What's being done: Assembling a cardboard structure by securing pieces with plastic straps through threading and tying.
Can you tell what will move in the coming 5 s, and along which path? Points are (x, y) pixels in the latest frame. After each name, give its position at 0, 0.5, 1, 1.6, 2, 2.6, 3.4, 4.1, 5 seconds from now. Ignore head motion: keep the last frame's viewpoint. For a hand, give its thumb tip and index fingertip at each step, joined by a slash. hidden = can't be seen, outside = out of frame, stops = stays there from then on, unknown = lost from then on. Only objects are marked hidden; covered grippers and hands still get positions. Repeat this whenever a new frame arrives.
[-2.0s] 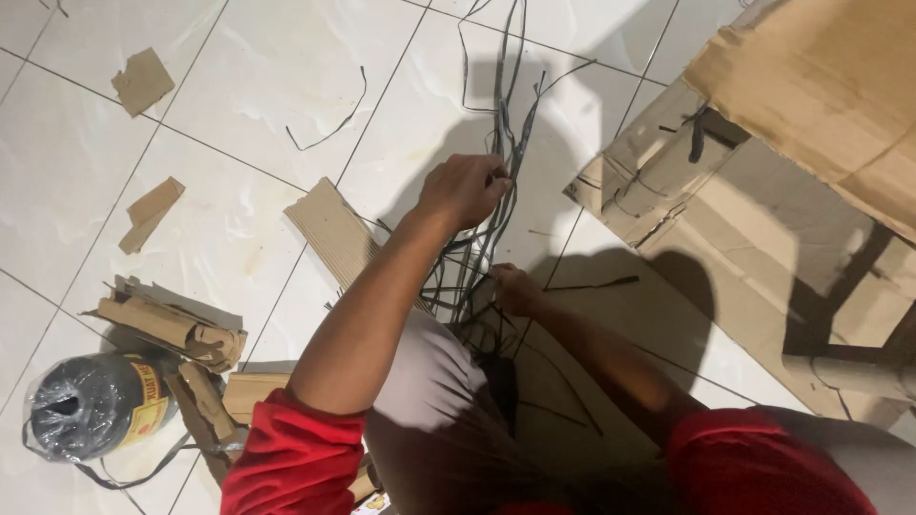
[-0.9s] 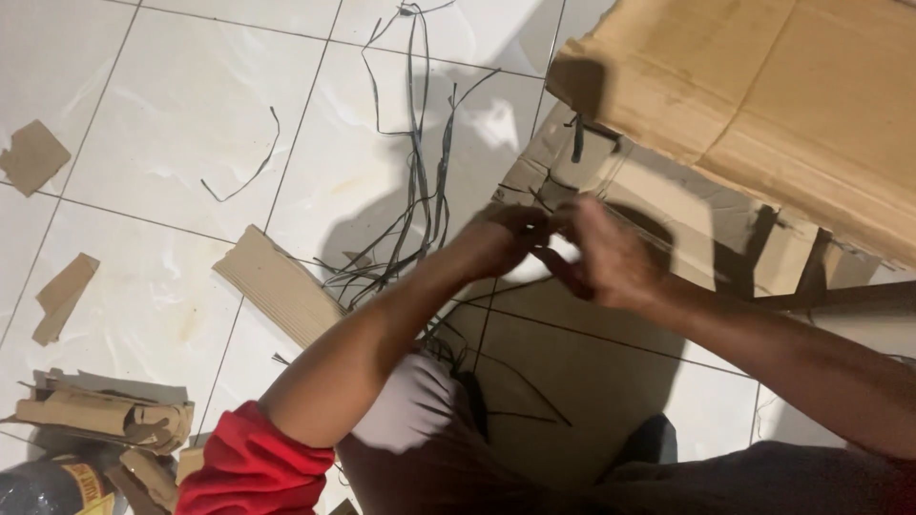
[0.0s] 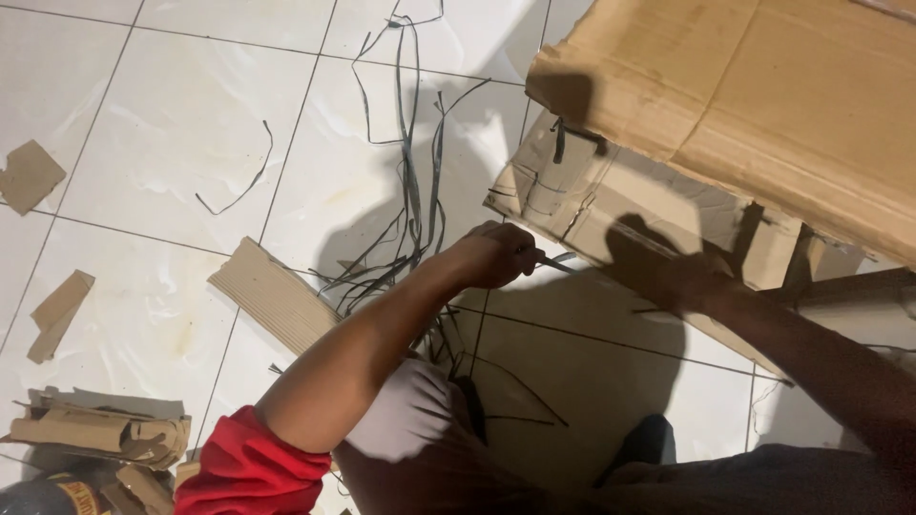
dark grey plastic strap: (565, 267) (553, 256) (580, 246) (564, 217) (617, 190) (658, 225) (632, 193) (608, 233) (593, 208)
left hand: (526, 259)/(527, 277) (525, 251)/(525, 269) (494, 220)/(485, 234) (551, 229)/(552, 236) (500, 148)/(497, 161) (564, 87)/(567, 99) (546, 221)/(532, 224) (724, 232)/(705, 251) (658, 192)/(674, 201)
right hand: (652, 295)/(625, 264) (583, 259)/(579, 274) (706, 274)/(712, 275) (579, 227)/(570, 230) (691, 206)/(692, 206) (681, 191)/(680, 189) (679, 263)/(686, 276) (723, 292)/(737, 293) (824, 315)/(810, 284)

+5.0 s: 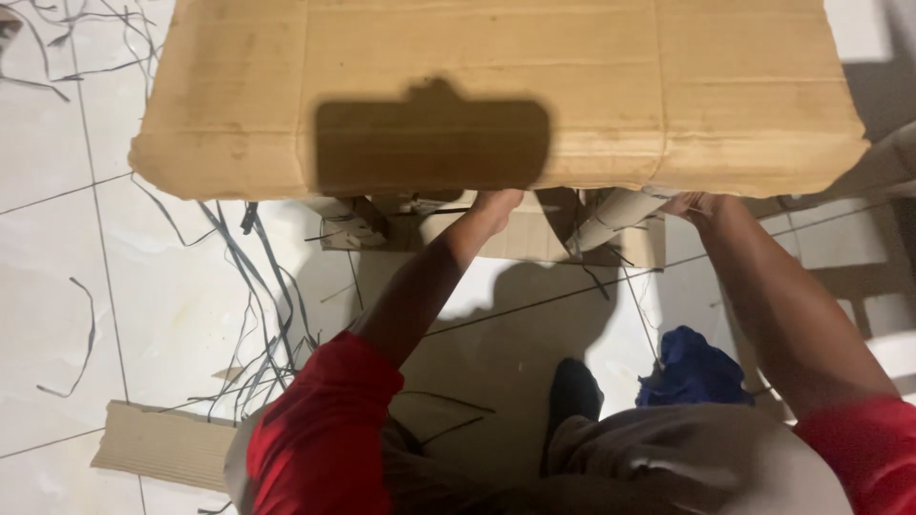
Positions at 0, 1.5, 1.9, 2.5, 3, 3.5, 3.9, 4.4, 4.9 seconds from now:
dark grey plastic strap: (451, 212) hidden hidden (431, 120) (504, 108) (520, 94) (507, 95) (506, 110) (506, 112)
left hand: (490, 173)/(509, 174) (80, 173)/(117, 176) outside/(183, 19) (645, 92)/(637, 125) (732, 64)/(730, 87) (725, 87)/(749, 103) (725, 118)/(738, 110) (757, 125)/(747, 129) (754, 109)/(758, 109)

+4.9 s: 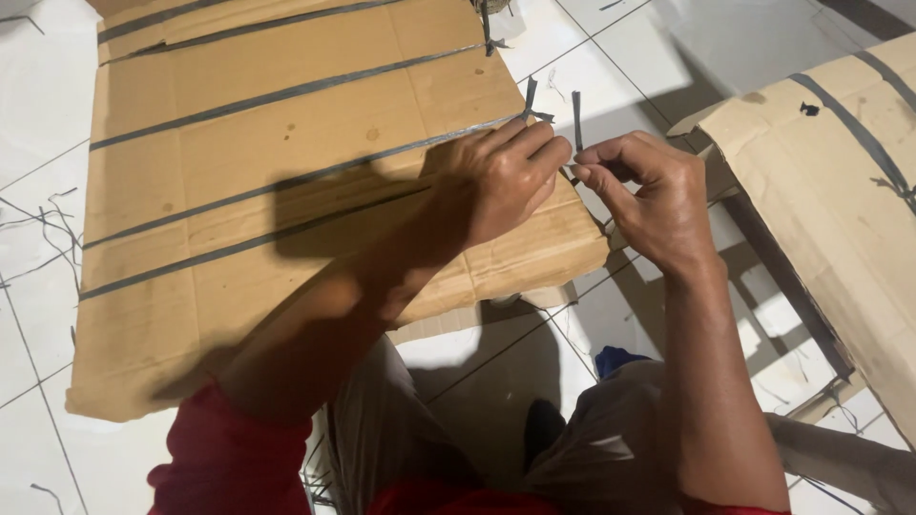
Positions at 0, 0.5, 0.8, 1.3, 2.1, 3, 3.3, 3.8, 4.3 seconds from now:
dark grey plastic strap: (351, 212) (345, 211) (344, 211) (339, 222) stops
left hand: (545, 155)/(547, 155) (548, 146)/(552, 145) (545, 153)/(554, 144) (540, 180)/(547, 166) (550, 171)/(547, 165) (519, 159)/(518, 168) (519, 154)/(512, 169) (546, 149)/(540, 154) (553, 156)/(549, 157)
right hand: (579, 165)/(586, 163) (573, 171)/(573, 163) (569, 182)/(570, 178) (570, 167)/(567, 166) (584, 159)/(584, 144) (585, 153)/(582, 144) (580, 156)/(578, 153) (567, 171)/(572, 180) (595, 135)/(595, 153)

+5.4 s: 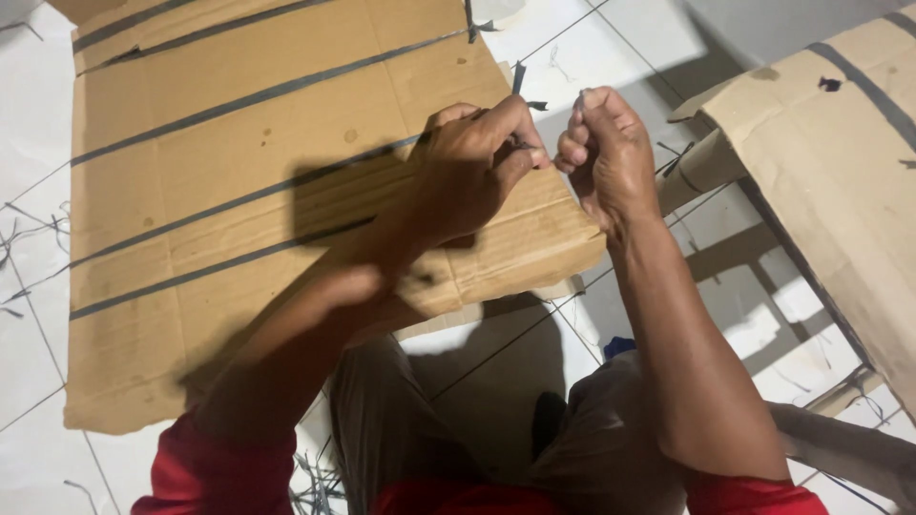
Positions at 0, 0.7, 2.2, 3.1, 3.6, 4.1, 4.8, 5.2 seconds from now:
dark grey plastic strap: (323, 235) (322, 234) (322, 236) (316, 239) (308, 246) stops
left hand: (534, 147)/(529, 157) (531, 143)/(530, 156) (532, 182)/(524, 161) (541, 158)/(531, 171) (539, 154)/(528, 170) (534, 170)/(521, 185) (529, 173)/(522, 179) (529, 171)/(530, 176)
right hand: (588, 98)/(586, 116) (564, 190)/(583, 223) (582, 130)/(578, 144) (598, 128)/(598, 137) (561, 164)/(564, 163) (564, 143)/(563, 148) (558, 143)/(568, 143) (563, 156)/(563, 153)

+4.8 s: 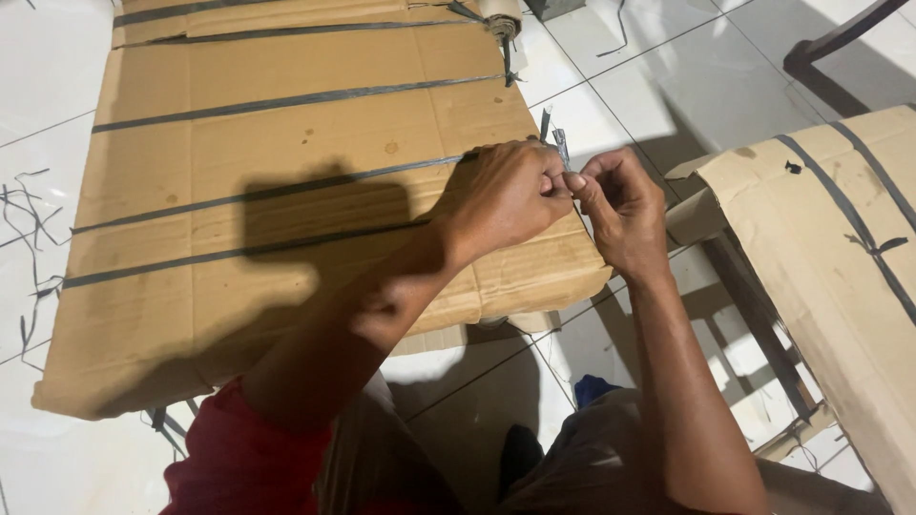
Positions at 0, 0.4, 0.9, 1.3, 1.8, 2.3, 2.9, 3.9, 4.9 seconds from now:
dark grey plastic strap: (329, 237) (331, 238) (331, 238) (331, 239) (331, 236) (330, 239) (328, 238) (330, 237) (306, 215)
left hand: (554, 198)/(545, 204) (555, 197)/(552, 202) (553, 197)/(551, 201) (555, 195)/(551, 201) (555, 193)/(554, 201) (555, 190)/(548, 198) (563, 188)/(549, 200) (547, 180)/(536, 181) (400, 341)/(396, 299)
right hand: (576, 178)/(583, 180) (580, 189)/(579, 187) (579, 189)/(577, 189) (583, 191)/(593, 186) (579, 186)/(579, 186) (585, 191)/(577, 202) (584, 189)/(582, 203) (586, 214)/(589, 224) (475, 264)/(479, 264)

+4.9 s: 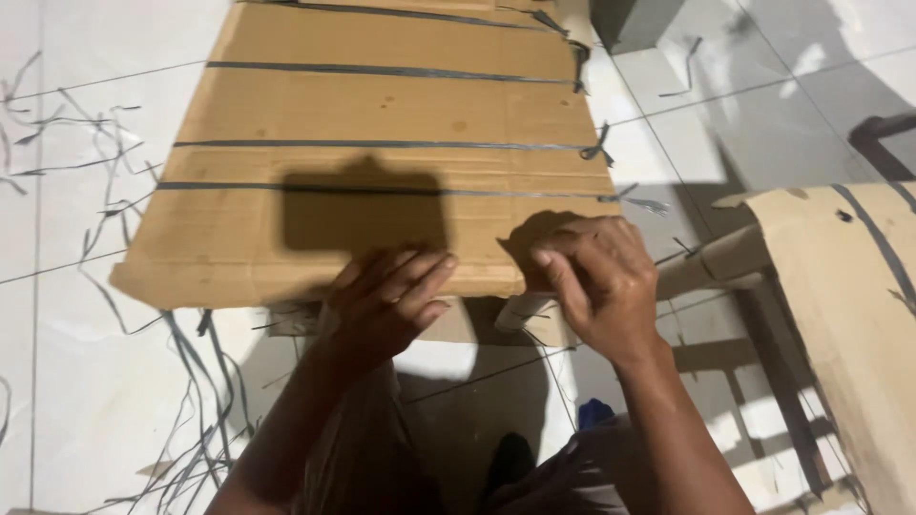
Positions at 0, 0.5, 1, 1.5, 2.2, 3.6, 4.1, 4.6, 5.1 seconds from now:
dark grey plastic strap: hidden hidden hidden (208, 373) (223, 352) (220, 286) (221, 254) (186, 259) (228, 274)
left hand: (457, 303)/(462, 264) (279, 300)/(248, 266) (144, 303)/(132, 287) (176, 343)/(167, 338) (190, 339)/(184, 340) (235, 290)/(245, 300) (130, 273)/(137, 291) (148, 276)/(159, 287) (207, 282)/(216, 286)
right hand: (539, 249)/(541, 251) (411, 283)/(415, 287) (279, 351)/(287, 346) (286, 388)/(289, 366) (259, 364)/(266, 357) (264, 278)/(266, 275) (410, 197)/(412, 209) (273, 255)/(282, 238) (309, 259)/(305, 260)

